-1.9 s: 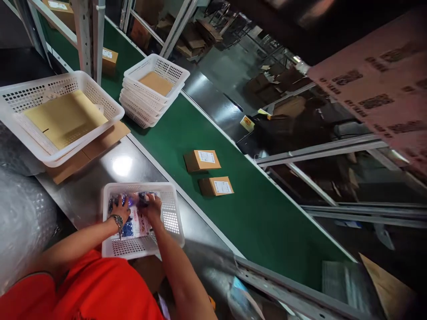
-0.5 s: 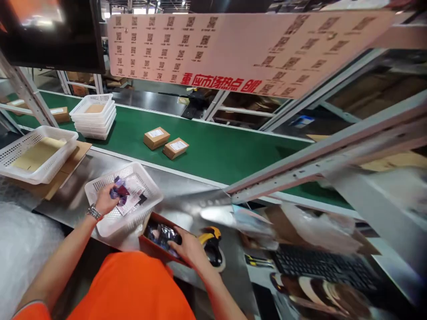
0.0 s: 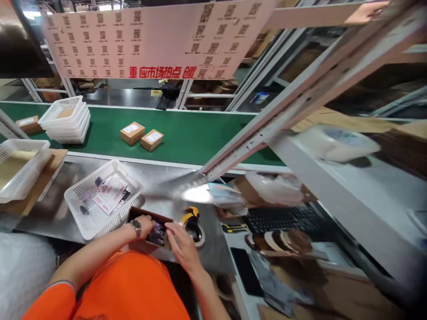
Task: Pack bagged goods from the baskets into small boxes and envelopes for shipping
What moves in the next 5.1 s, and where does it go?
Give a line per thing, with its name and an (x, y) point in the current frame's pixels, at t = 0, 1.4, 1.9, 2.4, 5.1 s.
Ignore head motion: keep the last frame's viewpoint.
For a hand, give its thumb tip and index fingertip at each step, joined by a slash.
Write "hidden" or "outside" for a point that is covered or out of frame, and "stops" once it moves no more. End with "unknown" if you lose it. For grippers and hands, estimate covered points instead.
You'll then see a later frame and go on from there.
pink and white flat packets: (109, 196) (109, 196) (111, 194) (109, 192) (144, 227)
left hand: (148, 234)/(154, 228) (97, 211)/(95, 204) (109, 200)/(108, 196) (107, 192)/(105, 188) (104, 203)/(107, 201)
right hand: (169, 230)/(163, 225) (135, 205)/(133, 197) (112, 207)/(118, 186) (117, 196)/(117, 195) (156, 235)/(152, 233)

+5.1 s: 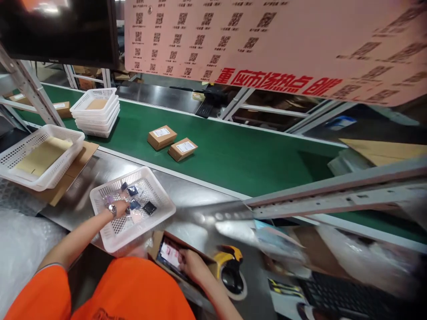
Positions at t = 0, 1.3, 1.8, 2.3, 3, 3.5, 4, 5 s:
small clear bags of black goods: (148, 208) (140, 208) (196, 262) (191, 266) (171, 252) (171, 252) (171, 252) hidden
small bag of lilac goods: (110, 199) (110, 199) (110, 199) (110, 199) (115, 196) (117, 194) (119, 190) (194, 268)
small bags of dark blue goods: (129, 188) (129, 188) (129, 188) (129, 188) (129, 188) (129, 189) (125, 184) (180, 244)
left hand: (127, 212)/(130, 210) (137, 213)/(142, 212) (182, 259)/(188, 255) (180, 265)/(183, 252) unknown
right hand: (185, 269)/(180, 266) (180, 265)/(178, 267) (188, 281)/(190, 290) (193, 275)/(186, 258) (179, 251)/(181, 258) (178, 250)/(177, 254) (180, 252)/(181, 252) (182, 261)/(178, 258)

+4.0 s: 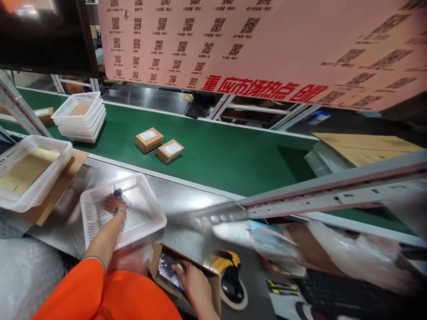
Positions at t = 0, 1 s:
small bag of lilac goods: (111, 202) (192, 286)
small bags of dark blue goods: (117, 194) (178, 259)
left hand: (125, 198)/(118, 197) (177, 274)/(183, 270)
right hand: (177, 265)/(178, 264) (180, 277)/(175, 273)

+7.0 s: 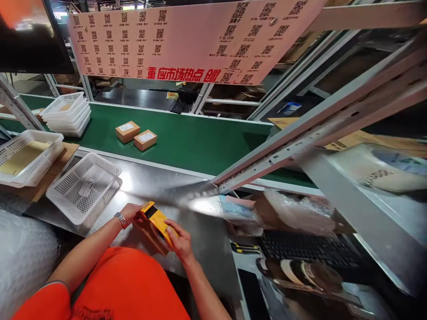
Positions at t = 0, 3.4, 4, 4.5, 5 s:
small brown cardboard box: (151, 229) hidden (156, 214) stops
yellow tape dispenser: (157, 222) (203, 232) stops
white shipping label: (85, 189) (75, 181) (87, 194) (107, 215) outside
left hand: (146, 204)/(146, 213) (87, 188)/(85, 188) unknown

